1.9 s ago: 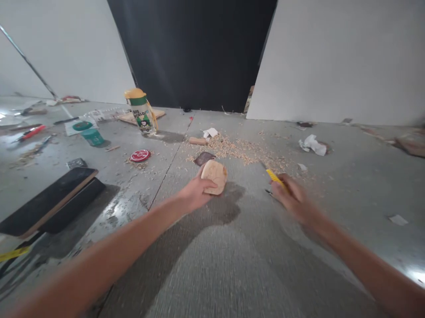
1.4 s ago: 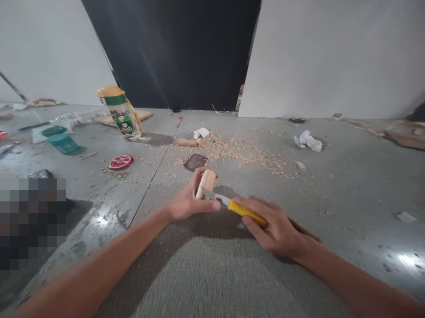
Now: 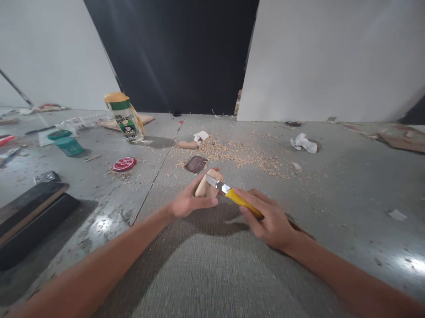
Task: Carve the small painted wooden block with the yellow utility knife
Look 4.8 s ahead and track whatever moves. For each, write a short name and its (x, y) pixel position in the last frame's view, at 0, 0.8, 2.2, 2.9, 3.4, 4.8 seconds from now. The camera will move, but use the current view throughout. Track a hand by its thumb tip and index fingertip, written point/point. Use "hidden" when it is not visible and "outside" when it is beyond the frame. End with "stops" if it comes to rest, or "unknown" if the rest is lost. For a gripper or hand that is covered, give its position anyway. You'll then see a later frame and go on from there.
small painted wooden block: (209, 184) (209, 184) (208, 188) (207, 188) (206, 192) (209, 189)
yellow utility knife: (236, 198) (232, 203) (233, 204) (232, 205) (242, 200) (236, 208)
left hand: (220, 200)/(221, 170) (224, 201)/(221, 175) (218, 207)/(220, 183) (212, 207)/(220, 184) (216, 208)/(219, 183) (219, 210)/(219, 183)
right hand: (243, 209)/(232, 189) (239, 213)/(228, 194) (239, 212)/(237, 204) (236, 214)/(239, 209) (245, 211)/(246, 205) (243, 215)/(240, 202)

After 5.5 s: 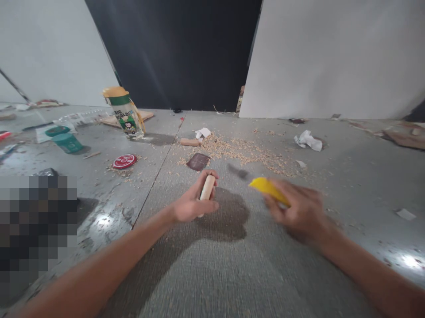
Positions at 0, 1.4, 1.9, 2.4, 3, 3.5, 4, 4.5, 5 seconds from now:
small painted wooden block: (207, 190) (226, 194) (226, 194) (218, 184) (232, 206) (234, 214) (226, 189) (223, 186) (223, 185)
yellow utility knife: (260, 185) (203, 264) (204, 264) (241, 241) (256, 183) (260, 189) (252, 198) (252, 202) (250, 199)
left hand: (221, 207)/(218, 180) (196, 160)/(227, 173) (196, 160)/(228, 172) (215, 161)/(217, 178) (242, 204)/(239, 195) (239, 209)/(246, 205) (238, 190)/(236, 199) (232, 193)/(232, 197) (235, 193)/(232, 198)
right hand: (267, 196)/(265, 184) (217, 281)/(193, 209) (217, 279)/(196, 207) (230, 248)/(214, 203) (244, 189)/(250, 202) (247, 194)/(250, 204) (247, 204)/(262, 212) (246, 210)/(262, 217) (246, 205)/(259, 210)

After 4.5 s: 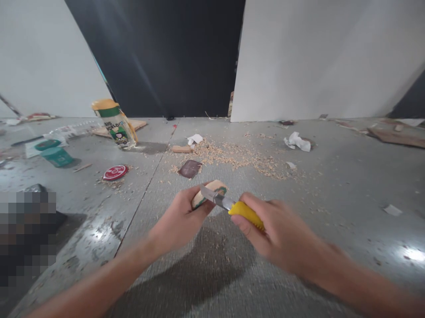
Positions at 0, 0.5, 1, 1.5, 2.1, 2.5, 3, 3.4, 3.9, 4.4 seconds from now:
small painted wooden block: (209, 194) (210, 193) (199, 191) (209, 196) (210, 198) (208, 199) (198, 193) (208, 196) (208, 195) (200, 193)
yellow utility knife: (238, 209) (237, 206) (252, 187) (236, 211) (237, 209) (237, 206) (248, 193) (238, 211) (237, 208) (260, 180)
left hand: (218, 201)/(219, 205) (221, 201)/(219, 206) (210, 194)/(208, 198) (216, 204)/(213, 211) (219, 203)/(216, 211) (219, 203)/(217, 210) (211, 195)/(206, 204) (216, 202)/(215, 207) (217, 201)/(212, 208) (211, 195)/(206, 205)
right hand: (232, 218)/(249, 224) (232, 213)/(246, 217) (247, 191)/(265, 200) (233, 220)/(249, 227) (233, 216)/(245, 216) (233, 212)/(246, 214) (241, 200)/(258, 210) (233, 220)/(249, 228) (233, 215)/(246, 219) (253, 184)/(267, 194)

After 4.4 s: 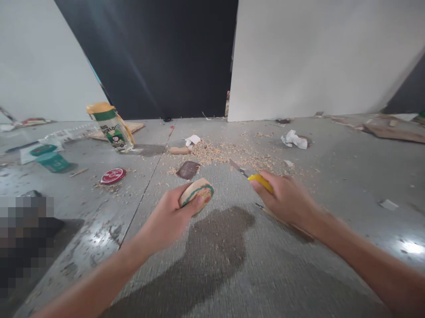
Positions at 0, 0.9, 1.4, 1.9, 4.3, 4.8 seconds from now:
small painted wooden block: (197, 194) (215, 208) (216, 208) (206, 205) (218, 215) (221, 207)
yellow utility knife: (256, 179) (251, 251) (248, 248) (267, 222) (259, 206) (261, 202)
left hand: (208, 196)/(203, 206) (223, 214)/(235, 205) (225, 216)/(236, 209) (220, 211)/(225, 205) unknown
right hand: (250, 183)/(264, 193) (222, 233)/(233, 251) (225, 227)/(246, 254) (240, 196)/(252, 219) (229, 216)/(237, 206) (236, 206)/(241, 200)

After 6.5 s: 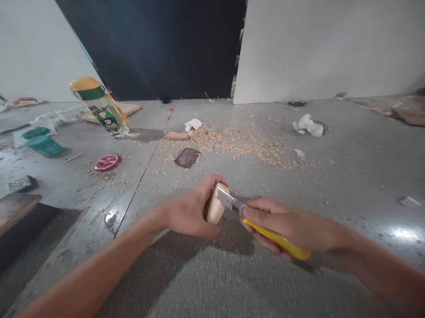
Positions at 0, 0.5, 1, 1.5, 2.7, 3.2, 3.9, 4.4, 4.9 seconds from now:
small painted wooden block: (217, 203) (223, 209) (221, 211) (220, 214) (220, 217) (215, 221) (216, 224) (218, 227) (218, 228)
yellow utility knife: (262, 226) (257, 231) (258, 226) (259, 215) (260, 234) (277, 209) (268, 235) (269, 244) (272, 243)
left hand: (224, 238)/(229, 193) (221, 238)/(232, 196) (219, 238)/(230, 184) (214, 243)/(230, 193) (218, 238)/(231, 195) (215, 243)/(227, 199) (213, 249)/(230, 204) (214, 244)/(234, 196) (213, 246)/(233, 203)
right hand: (238, 212)/(250, 233) (246, 222)/(274, 243) (249, 221)/(280, 244) (258, 206)/(283, 228) (254, 211)/(279, 248) (277, 187)/(288, 221) (268, 205)/(281, 240) (262, 217)/(289, 257) (268, 215)/(288, 251)

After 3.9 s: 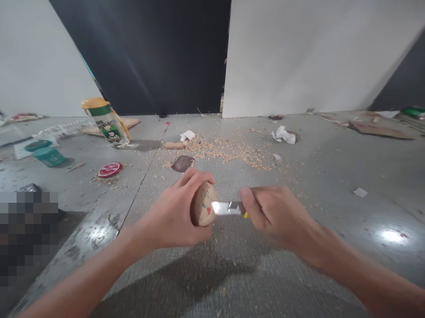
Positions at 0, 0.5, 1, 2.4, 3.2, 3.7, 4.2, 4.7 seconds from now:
small painted wooden block: (205, 204) (206, 205) (206, 205) (206, 212) (207, 206) (197, 194) (203, 199) (210, 210)
yellow utility knife: (243, 210) (243, 216) (244, 214) (262, 183) (242, 213) (252, 201) (238, 215) (247, 202)
left hand: (203, 223)/(215, 188) (204, 220)/(216, 181) (203, 220)/(216, 186) (201, 220)/(214, 187) (199, 218)/(213, 187) (207, 214)/(204, 176) (207, 222)/(210, 180) (209, 234)/(214, 190)
right hand: (240, 187)/(254, 215) (237, 196)/(258, 225) (239, 192)/(257, 221) (258, 170)/(274, 200) (238, 191)/(258, 220) (234, 205)/(243, 208) (226, 222)/(229, 218) (235, 207)/(243, 211)

